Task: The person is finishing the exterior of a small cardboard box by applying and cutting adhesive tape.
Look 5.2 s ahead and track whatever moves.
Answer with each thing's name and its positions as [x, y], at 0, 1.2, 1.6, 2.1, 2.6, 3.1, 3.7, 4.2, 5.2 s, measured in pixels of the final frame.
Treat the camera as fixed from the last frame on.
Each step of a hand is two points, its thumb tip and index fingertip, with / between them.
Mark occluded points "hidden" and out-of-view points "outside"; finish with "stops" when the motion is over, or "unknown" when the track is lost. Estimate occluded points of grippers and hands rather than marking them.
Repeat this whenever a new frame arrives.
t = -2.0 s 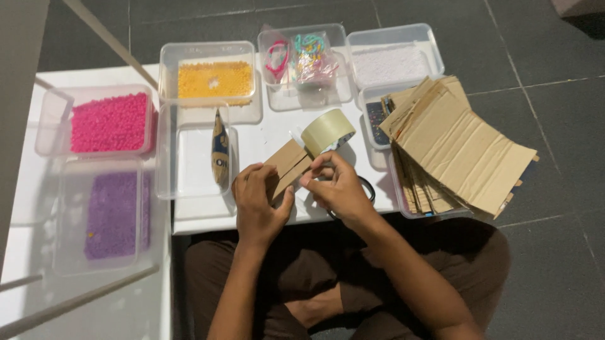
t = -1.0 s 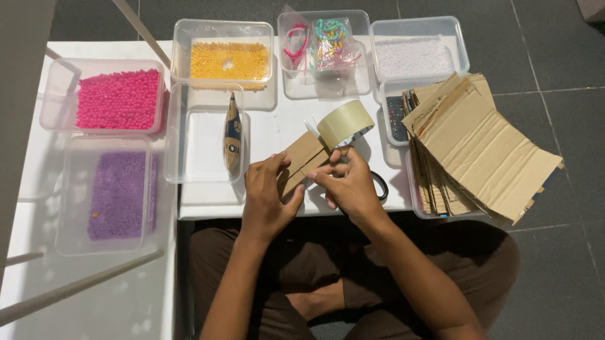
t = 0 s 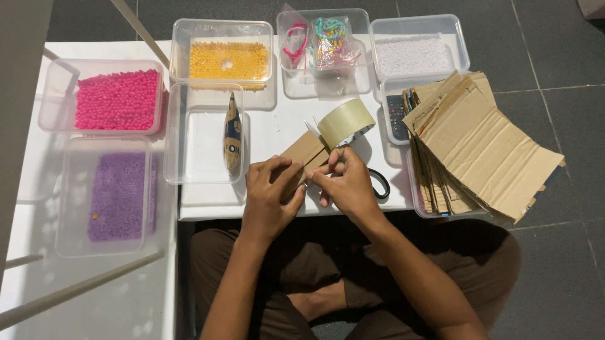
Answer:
right hand: [313, 177]/[330, 164] [311, 176]/[328, 164] [312, 176]/[327, 163] [309, 178]/[322, 173] [308, 187]/[304, 167] [320, 207]/[310, 170] [319, 206]/[303, 174] [318, 203]/[302, 166] [344, 155]/[348, 143]

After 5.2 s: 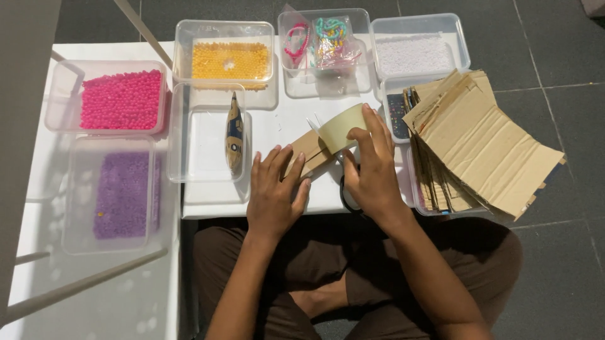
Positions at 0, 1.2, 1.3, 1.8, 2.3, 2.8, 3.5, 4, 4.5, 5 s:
roll of clear tape: [342, 129] [351, 161] [353, 161] [352, 162] [340, 147] [349, 145] [348, 141] [331, 123] [319, 114] [319, 109]
black-handled scissors: [344, 185] [344, 185] [344, 185] [344, 185] [344, 185] [344, 185] [344, 185] [344, 185] [348, 167] [358, 159]
left hand: [310, 179]/[305, 154] [338, 171]/[342, 153] [341, 171]/[347, 152] [329, 156]/[329, 159] [295, 139]/[302, 148] [296, 147]/[298, 157] [296, 152]/[303, 166] [271, 134]/[281, 140] [270, 123]/[279, 129] [265, 120]/[274, 126]
right hand: [345, 152]/[348, 139] [368, 137]/[354, 129] [371, 140]/[355, 129] [355, 141]/[359, 129] [319, 188]/[355, 116] [326, 184]/[362, 115] [337, 163]/[358, 115] [357, 144]/[372, 111] [348, 193]/[352, 160] [349, 181]/[354, 132]

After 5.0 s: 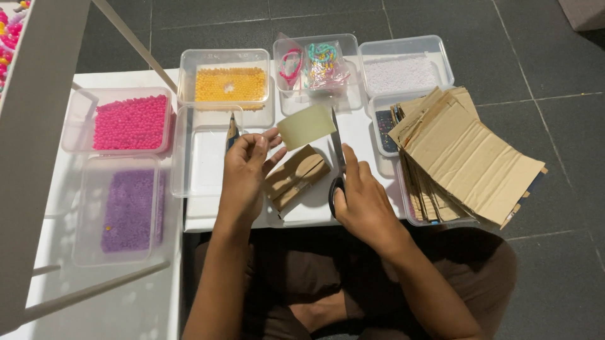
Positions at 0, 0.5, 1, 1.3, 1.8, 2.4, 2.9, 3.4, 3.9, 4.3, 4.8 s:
roll of clear tape: [306, 126] [289, 107] [299, 117] [306, 124] [307, 129] [308, 129] [307, 127] [287, 116] stops
black-handled scissors: [340, 170] [325, 200] [308, 196] [306, 191] [305, 187] [302, 183] [303, 182] [304, 185] [312, 188] [337, 171] [340, 169]
strip of clear tape: hidden hidden hidden hidden hidden hidden hidden [275, 147] [271, 152] [277, 158] [282, 173]
left hand: [262, 137]/[271, 142] [237, 122]/[248, 124] [249, 130]/[258, 132] [257, 136]/[267, 138] [260, 138]/[270, 139] [261, 138]/[272, 139] [262, 137]/[274, 138] [263, 138]/[274, 138] [258, 144]/[269, 143] [266, 151]/[276, 153] [276, 165]/[282, 159]
right hand: [343, 192]/[347, 146] [317, 232]/[312, 190] [313, 230]/[303, 205] [309, 222]/[300, 202] [308, 218]/[299, 200] [305, 209]/[298, 196] [307, 201]/[301, 194] [305, 205]/[299, 198] [306, 213]/[306, 186] [326, 188]/[341, 164] [340, 198]/[350, 175]

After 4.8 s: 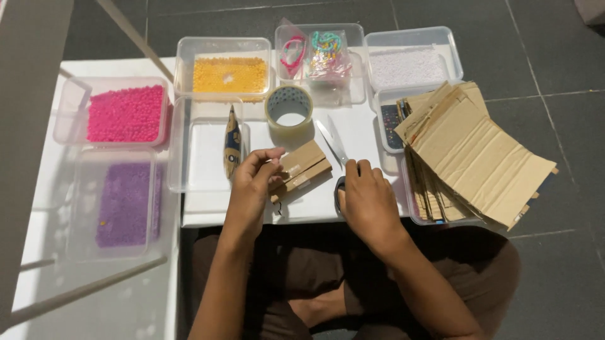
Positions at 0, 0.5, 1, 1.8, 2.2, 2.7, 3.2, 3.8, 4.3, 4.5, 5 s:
strip of clear tape: [283, 168] [300, 175] [309, 176] [321, 173] [312, 176] [307, 178] stops
left hand: [276, 160]/[282, 154] [289, 170]/[293, 166] [296, 175]/[304, 171] [301, 193]/[281, 154] [287, 199]/[284, 159] [299, 194]/[291, 164] [296, 193]/[291, 163] [295, 196]/[302, 172] [295, 194]/[300, 183] stops
right hand: [342, 194]/[352, 171] [314, 178]/[319, 166] [322, 173]/[321, 172] [333, 168]/[330, 170] [328, 176]/[325, 178] [325, 179]/[322, 179] [323, 182]/[318, 181] [321, 183]/[317, 181] [319, 181]/[317, 180] [319, 180]/[318, 181] [322, 181]/[310, 172]

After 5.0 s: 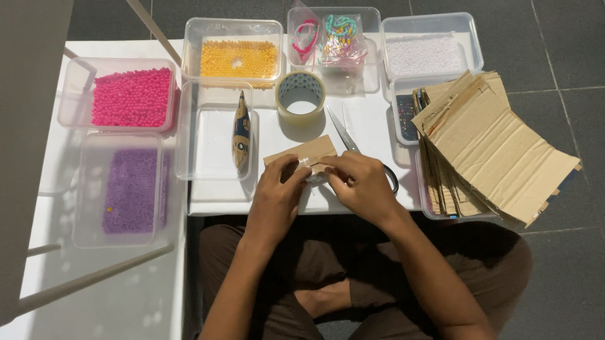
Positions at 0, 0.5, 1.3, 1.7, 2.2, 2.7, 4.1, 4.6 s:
roll of clear tape: [301, 97] [301, 97] [301, 97] [301, 97] [301, 97] [301, 97] [304, 96] [340, 129]
small cardboard box: [302, 159] [303, 158] [303, 158] [305, 156] [306, 156] [305, 159] [305, 160] [314, 166]
left hand: [304, 183]/[310, 171] [303, 183]/[307, 161] [304, 181]/[311, 161] [317, 172]/[308, 161] [317, 174]/[308, 163] [318, 176]/[307, 161] [308, 173]/[303, 160] [295, 151]/[293, 140]
right hand: [331, 172]/[319, 162] [336, 173]/[314, 150] [326, 161]/[324, 149] [328, 164]/[319, 152] [327, 176]/[314, 150] [325, 188]/[314, 171] [311, 123]/[313, 106] [346, 155]/[344, 140]

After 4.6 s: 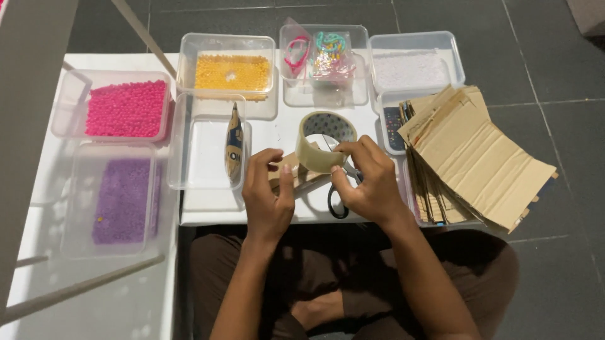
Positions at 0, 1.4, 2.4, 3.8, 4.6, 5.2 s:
roll of clear tape: [326, 142] [316, 148] [329, 146] [303, 113] [291, 101] [302, 111]
black-handled scissors: [344, 184] [344, 184] [344, 184] [348, 165] [329, 190] [320, 193]
left hand: [285, 163]/[283, 152] [287, 156]/[287, 162] [288, 154]/[293, 158] [269, 123]/[276, 129] [248, 116]/[260, 105] [254, 125]/[266, 112]
right hand: [334, 167]/[332, 152] [325, 160]/[342, 119] [364, 134]/[330, 132] [346, 188]/[350, 154] [335, 227]/[318, 202] [322, 223]/[306, 202]

